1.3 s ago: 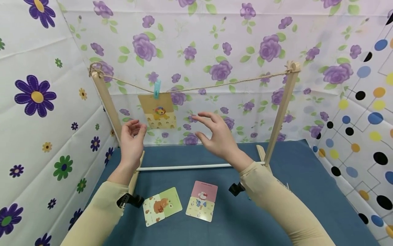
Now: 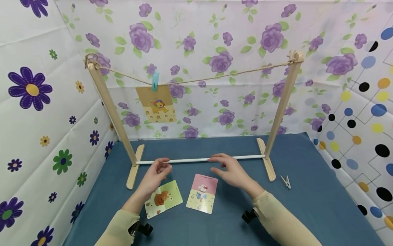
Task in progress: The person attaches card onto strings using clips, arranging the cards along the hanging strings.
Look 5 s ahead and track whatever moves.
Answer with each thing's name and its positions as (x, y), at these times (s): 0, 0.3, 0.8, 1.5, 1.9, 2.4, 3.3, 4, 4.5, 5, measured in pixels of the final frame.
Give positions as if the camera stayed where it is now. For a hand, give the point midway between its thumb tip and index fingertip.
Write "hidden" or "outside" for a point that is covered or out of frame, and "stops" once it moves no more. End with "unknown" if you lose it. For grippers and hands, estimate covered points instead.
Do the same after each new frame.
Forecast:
left hand: (169, 161) (174, 171) (178, 178) (176, 186) (171, 188) (167, 192) (165, 192) stops
right hand: (207, 164) (207, 171) (207, 183) (226, 177) (241, 173) (249, 175) stops

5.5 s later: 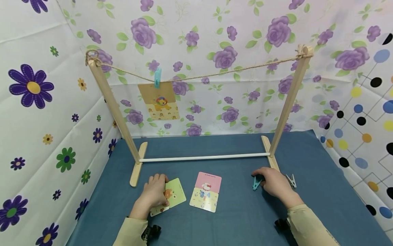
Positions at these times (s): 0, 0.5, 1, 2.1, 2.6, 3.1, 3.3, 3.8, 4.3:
left hand: (167, 191) (167, 190) (167, 190) (167, 190) (167, 190) (167, 190) (167, 190) (164, 185) (161, 182)

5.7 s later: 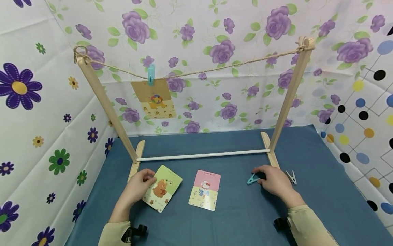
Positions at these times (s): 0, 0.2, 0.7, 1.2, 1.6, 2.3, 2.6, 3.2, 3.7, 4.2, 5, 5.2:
green bear card: (162, 189) (163, 186) (163, 183) (164, 178) (164, 176) (166, 175) (168, 172) (169, 172) (174, 169) (179, 166) (184, 162) (186, 160)
teal plastic clothespin: (252, 180) (252, 179) (252, 180) (252, 180) (252, 179) (249, 174) (249, 169) (248, 167) (248, 161) (251, 151) (255, 140) (256, 139)
left hand: (154, 176) (154, 175) (153, 174) (152, 171) (152, 170) (155, 169) (156, 167) (158, 166) (163, 163) (168, 160) (172, 156) (173, 154)
right hand: (252, 175) (251, 174) (252, 174) (252, 174) (252, 174) (249, 174) (250, 169) (248, 168) (249, 161) (252, 152) (258, 140) (261, 139)

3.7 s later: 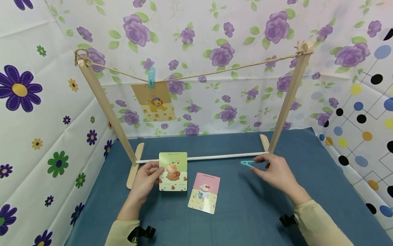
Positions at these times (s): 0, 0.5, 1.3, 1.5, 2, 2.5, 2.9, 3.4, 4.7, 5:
green bear card: (173, 172) (178, 168) (183, 164) (185, 162) (188, 161) (190, 160) (193, 159) (195, 156) (195, 148) (196, 144)
teal plastic clothespin: (247, 163) (251, 154) (255, 142) (256, 141) (257, 138) (259, 135) (259, 130) (262, 123) (258, 111) (257, 106)
left hand: (162, 166) (167, 162) (172, 158) (173, 156) (175, 155) (178, 153) (180, 152) (182, 149) (182, 142) (182, 139)
right hand: (249, 164) (252, 155) (257, 143) (260, 141) (262, 138) (264, 135) (267, 130) (270, 122) (265, 110) (266, 105)

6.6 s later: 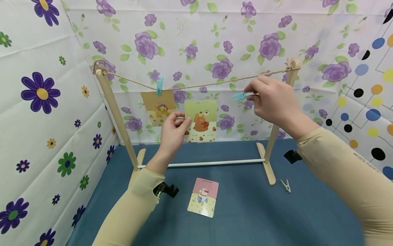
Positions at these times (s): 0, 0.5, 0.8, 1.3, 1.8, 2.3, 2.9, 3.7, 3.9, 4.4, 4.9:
green bear card: (201, 121) (200, 116) (200, 113) (202, 110) (203, 108) (203, 108) (202, 110) (202, 112) stops
teal plastic clothespin: (242, 96) (237, 89) (233, 85) (226, 81) (217, 78) (212, 80) (207, 81) (207, 88) (208, 90) (208, 92) (208, 95)
left hand: (187, 117) (185, 113) (186, 110) (188, 107) (188, 106) (188, 106) (188, 107) (188, 110) stops
right hand: (246, 93) (241, 87) (238, 83) (231, 79) (222, 75) (218, 77) (212, 78) (212, 85) (212, 86) (212, 88) (211, 90)

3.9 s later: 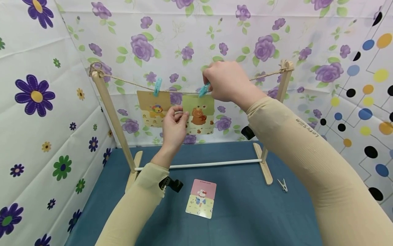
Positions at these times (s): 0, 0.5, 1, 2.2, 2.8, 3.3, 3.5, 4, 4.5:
right hand: (208, 88) (208, 89) (207, 91) (206, 93) (203, 94) (200, 88) (202, 86) (213, 96) (225, 107)

